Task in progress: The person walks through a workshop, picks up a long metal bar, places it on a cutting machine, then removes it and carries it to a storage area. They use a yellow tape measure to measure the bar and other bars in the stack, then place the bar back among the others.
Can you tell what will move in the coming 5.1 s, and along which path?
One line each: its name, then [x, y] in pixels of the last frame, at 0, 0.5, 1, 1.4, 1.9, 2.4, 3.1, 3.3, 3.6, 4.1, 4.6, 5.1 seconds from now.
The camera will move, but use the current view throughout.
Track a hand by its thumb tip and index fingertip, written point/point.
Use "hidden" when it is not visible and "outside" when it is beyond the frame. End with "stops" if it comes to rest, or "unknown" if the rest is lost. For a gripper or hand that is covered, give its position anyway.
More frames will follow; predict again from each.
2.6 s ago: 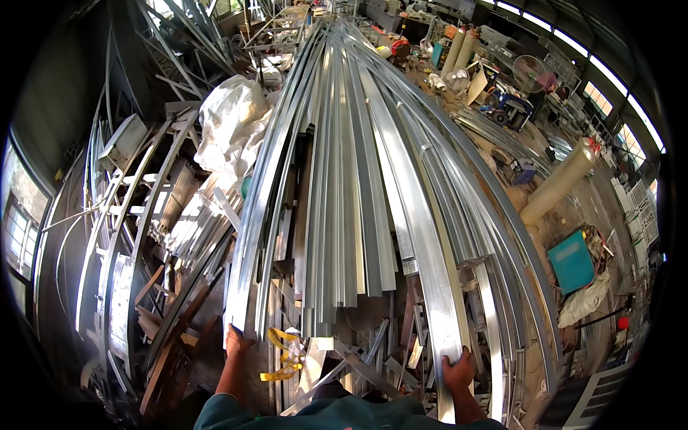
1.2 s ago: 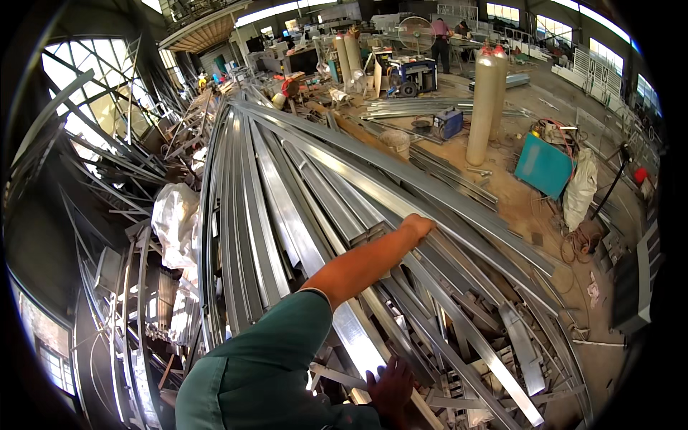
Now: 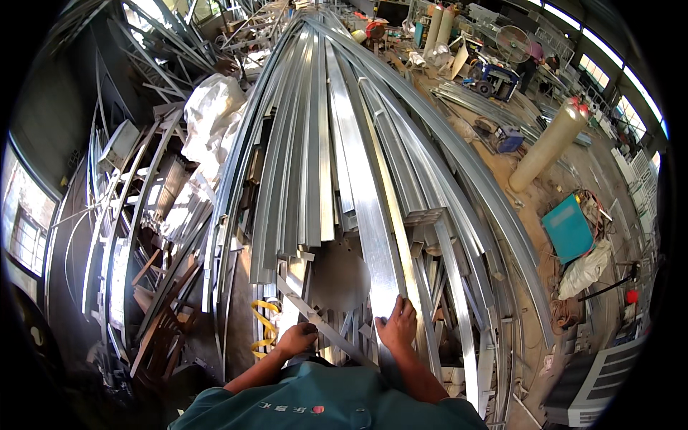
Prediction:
long galvanized metal bar: [233, 167] [233, 167] [233, 167] [205, 204] [213, 190] [220, 157] [360, 174] [362, 187] [420, 212] [504, 208] [504, 208] hidden
left hand: [315, 336]/[312, 328] [282, 313]/[282, 308] [230, 289]/[230, 286] [215, 271]/[205, 268] [209, 258]/[207, 258] [220, 233]/[213, 234] [417, 273]/[386, 264] [425, 336]/[410, 323] [462, 377]/[463, 365] [350, 341]/[343, 329] [347, 338]/[346, 327] [218, 253]/[215, 250]
right hand: [380, 319]/[402, 296] [383, 316]/[409, 296] [398, 311]/[422, 295] [412, 311]/[436, 298] [414, 312]/[438, 302] [395, 309]/[417, 299] [436, 283]/[426, 280] [394, 276]/[411, 254] [472, 303]/[478, 269] [508, 304]/[520, 291] [411, 305]/[426, 289] [394, 299]/[417, 277]

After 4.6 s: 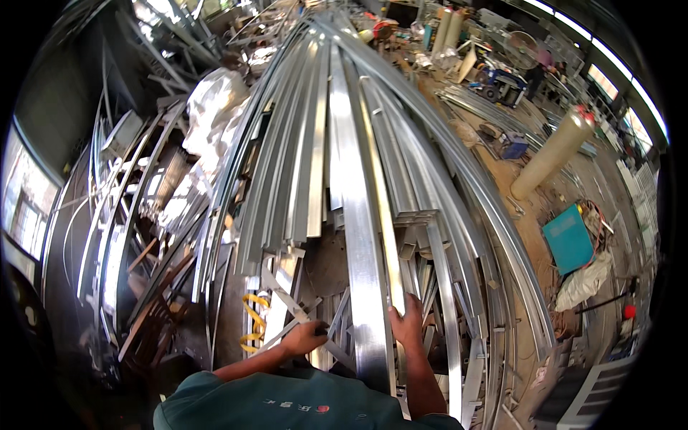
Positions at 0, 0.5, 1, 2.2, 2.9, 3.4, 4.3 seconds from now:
long galvanized metal bar: hidden [200, 191] [220, 163] [377, 165] [539, 272] [539, 272] hidden
left hand: [324, 337]/[324, 326] [206, 244]/[203, 241] [222, 204]/[217, 203] [403, 222]/[376, 210] [455, 365]/[466, 352] [377, 351]/[381, 339] [395, 360]/[392, 355]
right hand: [393, 309]/[409, 294] [376, 301]/[401, 281] [371, 303]/[403, 287] [355, 290]/[380, 285] [369, 393]/[396, 383] [365, 397]/[389, 385] outside

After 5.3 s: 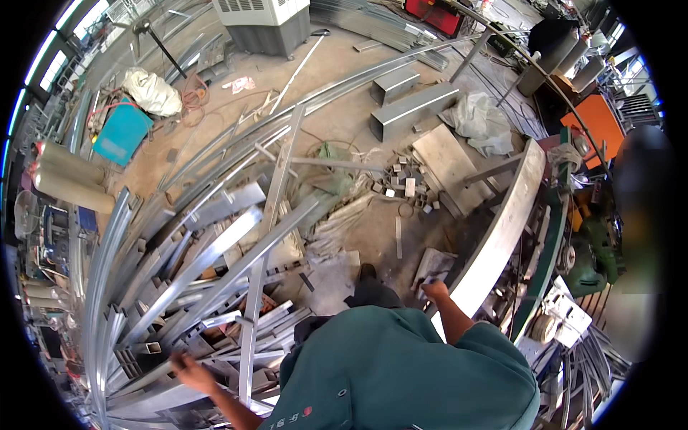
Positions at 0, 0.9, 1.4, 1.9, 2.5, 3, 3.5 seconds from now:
left hand: [188, 355]/[180, 350] [336, 215]/[338, 218] [346, 205]/[345, 205] [381, 175]/[381, 180] [300, 114]/[298, 123] [249, 124]/[250, 134] [198, 128]/[201, 135]
right hand: [422, 286]/[431, 282] [429, 182]/[426, 180] [403, 124]/[398, 130] [384, 86]/[379, 93] [318, 55]/[317, 58] [286, 48]/[287, 49] [207, 84]/[208, 84]

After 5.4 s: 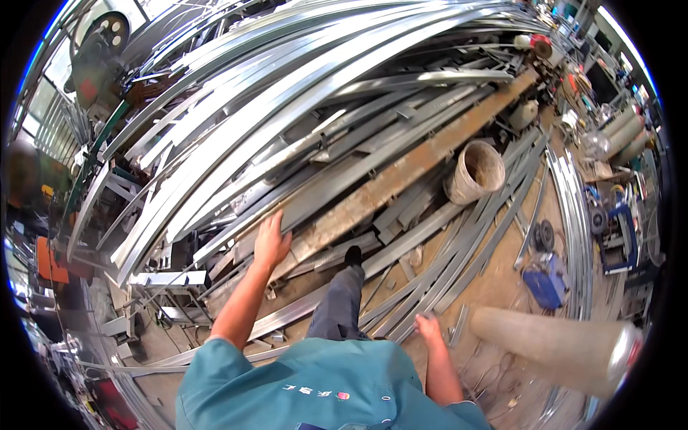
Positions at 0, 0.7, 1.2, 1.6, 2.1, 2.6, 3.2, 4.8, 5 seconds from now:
long galvanized metal bar: [285, 124] [327, 87] [432, 63] [455, 63] [416, 64] [443, 67] [439, 79] [486, 86] [488, 90]
left hand: [288, 234]/[279, 211] [292, 128]/[296, 112] [346, 178]/[348, 148] [289, 281]/[273, 251] [404, 106]/[388, 103] [308, 224]/[292, 212] [339, 166]/[326, 157] [344, 165]/[334, 166] [343, 164]/[334, 166]
right hand: [416, 313]/[416, 313] [443, 263]/[442, 267] [438, 121]/[429, 137] [455, 73]/[445, 76] [323, 204]/[313, 204] [453, 85]/[431, 83] [410, 121]/[402, 127] [453, 127]/[446, 135] [453, 136]/[445, 143]

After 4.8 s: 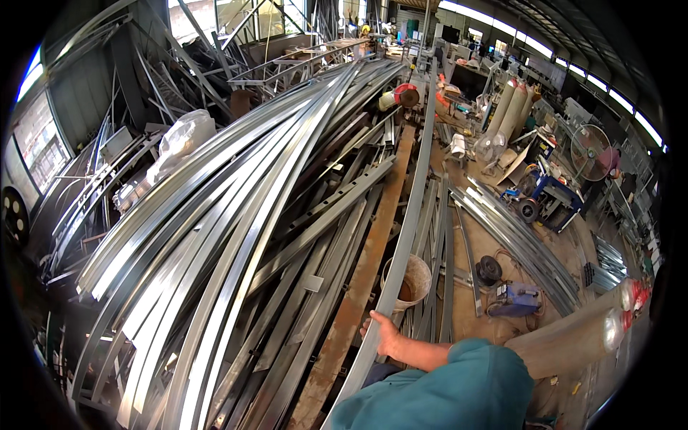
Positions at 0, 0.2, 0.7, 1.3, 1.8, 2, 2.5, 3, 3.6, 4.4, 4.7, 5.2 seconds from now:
long galvanized metal bar: hidden hidden hidden hidden hidden hidden hidden hidden hidden [254, 248] [297, 238] [332, 264]
long galvanized metal bar: [394, 279] [396, 264] [392, 241] [376, 258] [358, 295] [346, 295] [340, 303] [342, 301] [361, 283] stops
left hand: [295, 400]/[286, 400] [294, 399]/[286, 399] [301, 399]/[295, 403] outside [336, 385]/[327, 379] [341, 361]/[334, 357] [343, 390]/[333, 386] [338, 415]/[327, 414] [320, 357]/[309, 346] [238, 304]/[229, 292] [271, 335]/[266, 328] outside
right hand: [372, 311]/[368, 322] [373, 310]/[370, 320] [371, 305]/[367, 314] [369, 288]/[367, 293] [363, 326]/[364, 330] [369, 339]/[370, 343] [347, 340]/[345, 337] [344, 351]/[340, 350] [372, 286]/[374, 284] [391, 354]/[396, 342] [340, 291]/[339, 294] [316, 308]/[310, 310]

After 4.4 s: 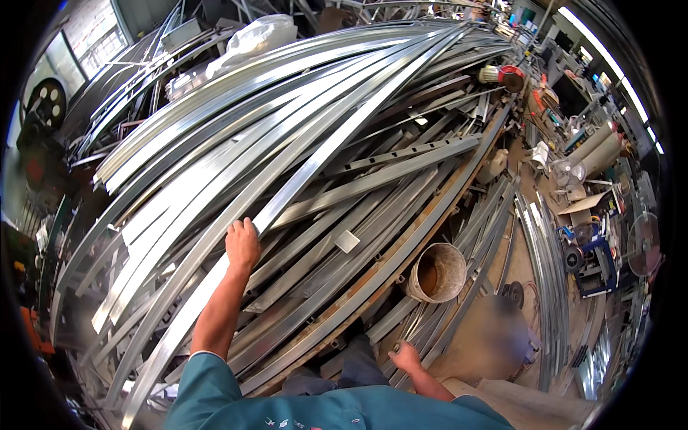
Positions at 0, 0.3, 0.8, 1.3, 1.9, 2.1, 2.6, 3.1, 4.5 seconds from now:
long galvanized metal bar: [296, 185] [352, 198] [379, 241] [368, 258] [375, 287] [375, 287] [410, 282] [445, 280] [420, 278]
left hand: [254, 243]/[248, 227] [275, 299]/[273, 290] [249, 420]/[240, 410] outside/[222, 427] [243, 428]/[240, 422] [242, 429]/[238, 424] outside [264, 420]/[262, 418] [260, 419]/[255, 413]
right hand: [389, 353]/[399, 342] [374, 274]/[370, 273] [340, 282]/[331, 282] [368, 260]/[348, 258] [330, 339]/[321, 343] [330, 340]/[320, 346] [378, 314]/[363, 321] [411, 303]/[398, 310] [388, 301]/[379, 308]

